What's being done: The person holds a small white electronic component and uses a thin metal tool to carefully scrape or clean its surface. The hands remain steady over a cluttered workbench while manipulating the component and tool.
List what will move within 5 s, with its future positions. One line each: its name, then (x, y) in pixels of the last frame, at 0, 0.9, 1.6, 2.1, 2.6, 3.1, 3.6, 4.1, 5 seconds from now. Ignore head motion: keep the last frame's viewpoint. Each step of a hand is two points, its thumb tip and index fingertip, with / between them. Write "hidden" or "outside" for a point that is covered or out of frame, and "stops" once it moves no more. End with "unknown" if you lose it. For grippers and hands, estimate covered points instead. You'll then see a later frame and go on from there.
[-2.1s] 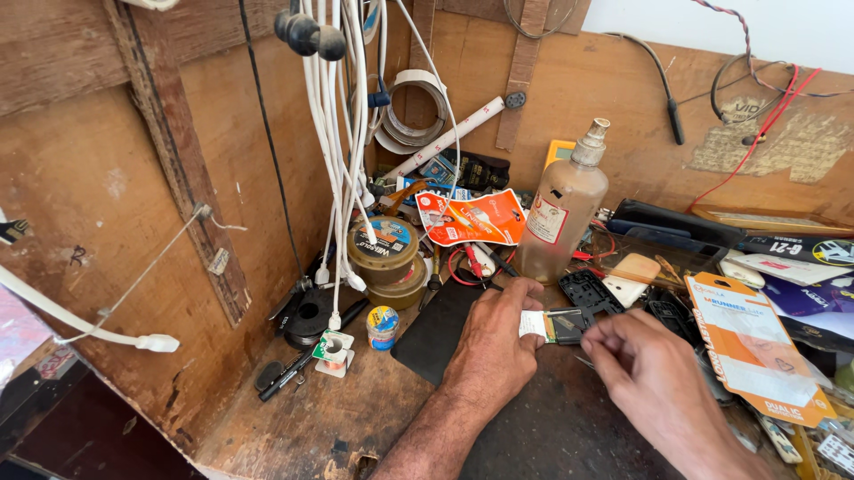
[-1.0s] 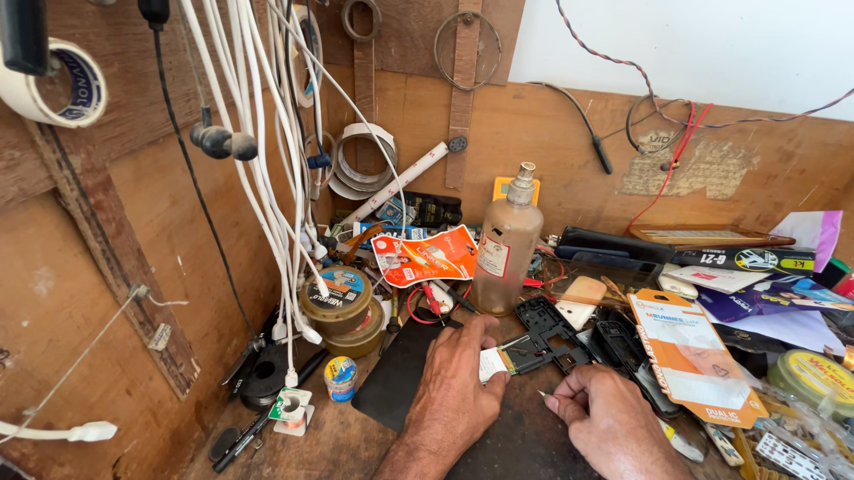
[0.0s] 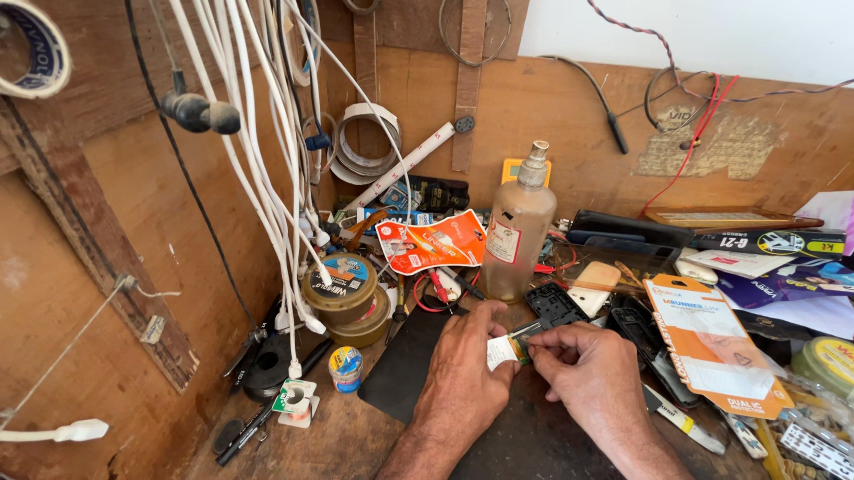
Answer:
thin metal scraping tool: (528, 345) (523, 346) (524, 350) (526, 359) (528, 361) stops
right hand: (530, 346)/(534, 345) (528, 352)/(532, 346) (532, 357)/(532, 349) (534, 367)/(536, 359) (536, 372)/(538, 363) (544, 371)/(544, 370) (542, 378)/(539, 367) (542, 381)/(538, 368) (538, 373)/(536, 365)

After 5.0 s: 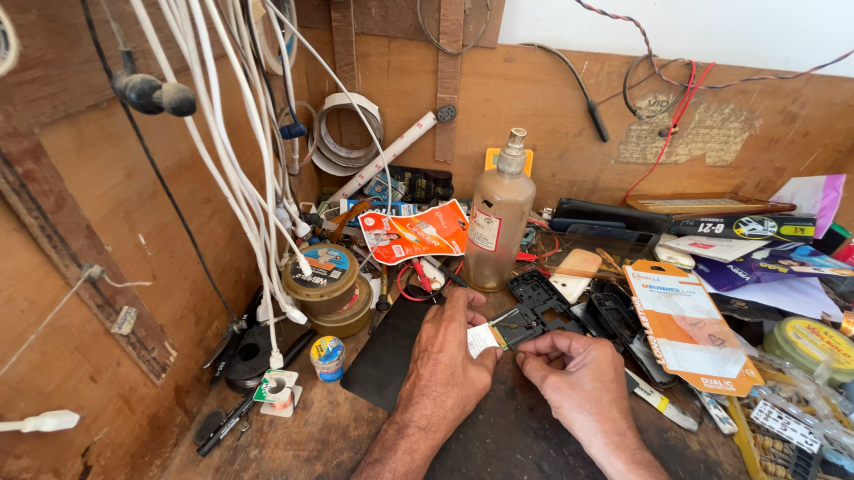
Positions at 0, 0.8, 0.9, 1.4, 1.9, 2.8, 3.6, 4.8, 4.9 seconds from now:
right hand: (521, 359)/(520, 351) (519, 354)/(517, 355) (516, 353)/(516, 354) (516, 345)/(517, 352) (518, 346)/(521, 349) (512, 349)/(516, 352) (549, 345)/(556, 341) (514, 354)/(505, 338) (515, 351)/(508, 336)

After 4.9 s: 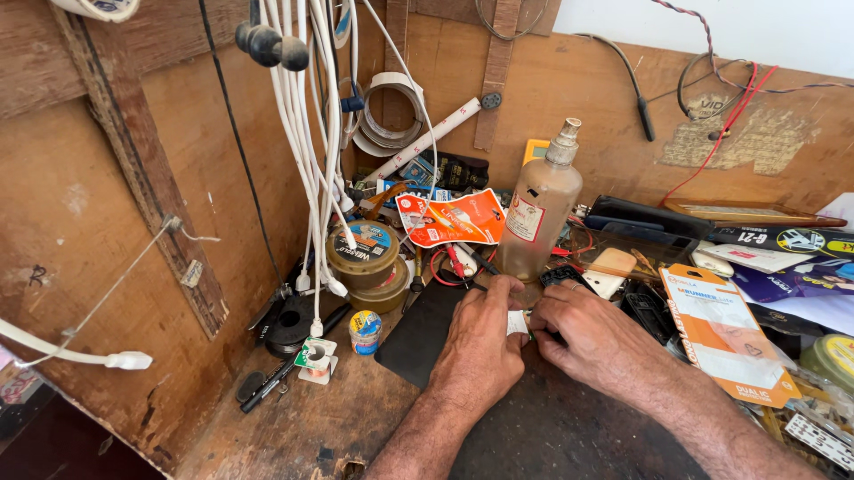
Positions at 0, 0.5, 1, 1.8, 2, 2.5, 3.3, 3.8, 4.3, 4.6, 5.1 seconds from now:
thin metal scraping tool: hidden hidden hidden (580, 326) (577, 346) (571, 350) (562, 342) (547, 343) stops
right hand: (548, 344)/(541, 329) (543, 341)/(546, 330) (547, 339)/(553, 329) (592, 316)/(599, 319) (595, 340)/(599, 340) (580, 353)/(587, 355) (569, 349)/(571, 347) (558, 347)/(555, 350) stops

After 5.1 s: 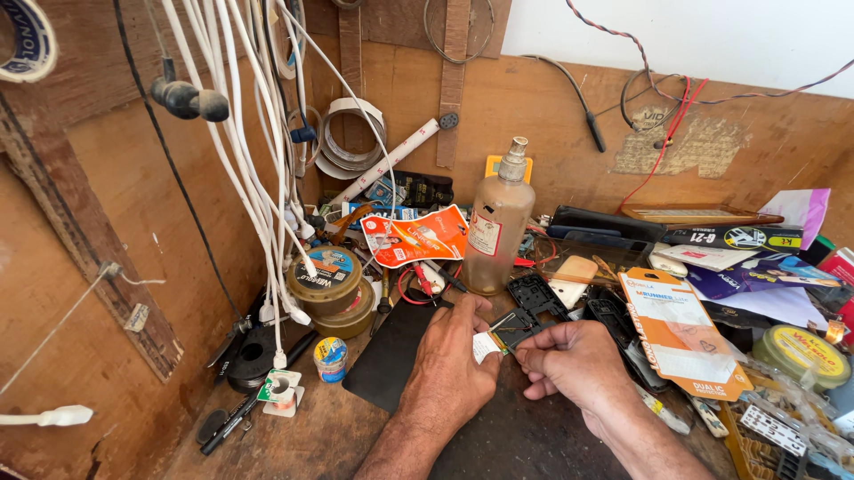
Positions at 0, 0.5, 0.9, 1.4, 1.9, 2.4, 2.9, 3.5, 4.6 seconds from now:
left hand: (495, 360)/(484, 309) (494, 358)/(484, 307) (493, 358)/(484, 307) (493, 359)/(483, 308) (494, 359)/(482, 308) (493, 358)/(481, 309) (491, 357)/(482, 308) (489, 358)/(485, 308) (477, 358)/(487, 304)
right hand: (524, 356)/(521, 357) (530, 341)/(527, 340) (515, 355)/(521, 358) (516, 352)/(521, 359) (515, 351)/(522, 358) (525, 355)/(525, 354) (529, 346)/(526, 340) (531, 341)/(537, 338) (506, 351)/(510, 342)

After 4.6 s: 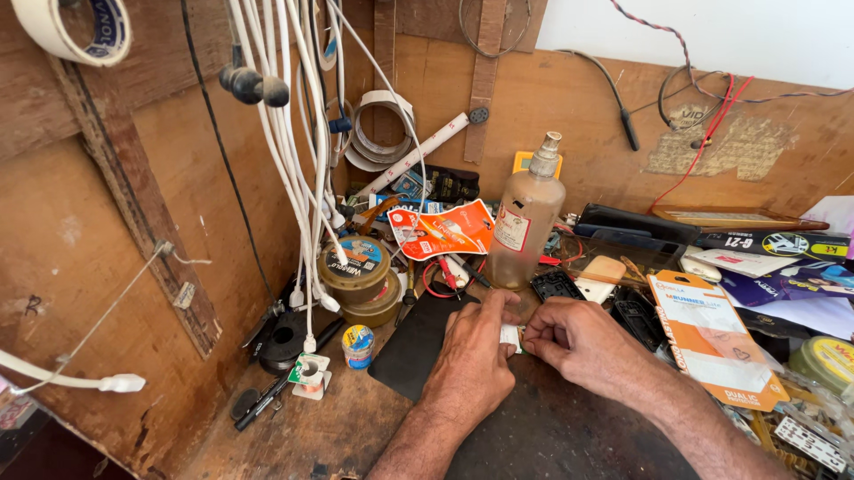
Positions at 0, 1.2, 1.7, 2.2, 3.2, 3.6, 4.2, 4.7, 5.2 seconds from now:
left hand: (502, 355)/(513, 302) (503, 353)/(509, 302) (509, 348)/(512, 314) (487, 361)/(509, 338) (490, 368)/(509, 346) stops

